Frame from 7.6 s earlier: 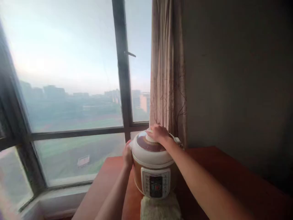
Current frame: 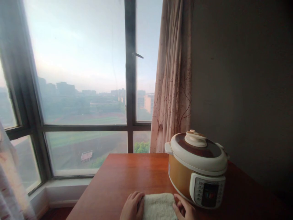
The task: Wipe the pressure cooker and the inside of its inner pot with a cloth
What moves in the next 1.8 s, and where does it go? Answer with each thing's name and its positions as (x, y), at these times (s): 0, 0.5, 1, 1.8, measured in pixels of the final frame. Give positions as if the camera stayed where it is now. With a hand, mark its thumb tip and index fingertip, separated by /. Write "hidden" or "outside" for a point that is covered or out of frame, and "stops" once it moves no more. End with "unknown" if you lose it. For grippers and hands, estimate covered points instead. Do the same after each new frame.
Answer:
left hand: (143, 199)/(147, 197) (141, 199)/(145, 197) (136, 199)/(141, 197) (138, 198)/(141, 202)

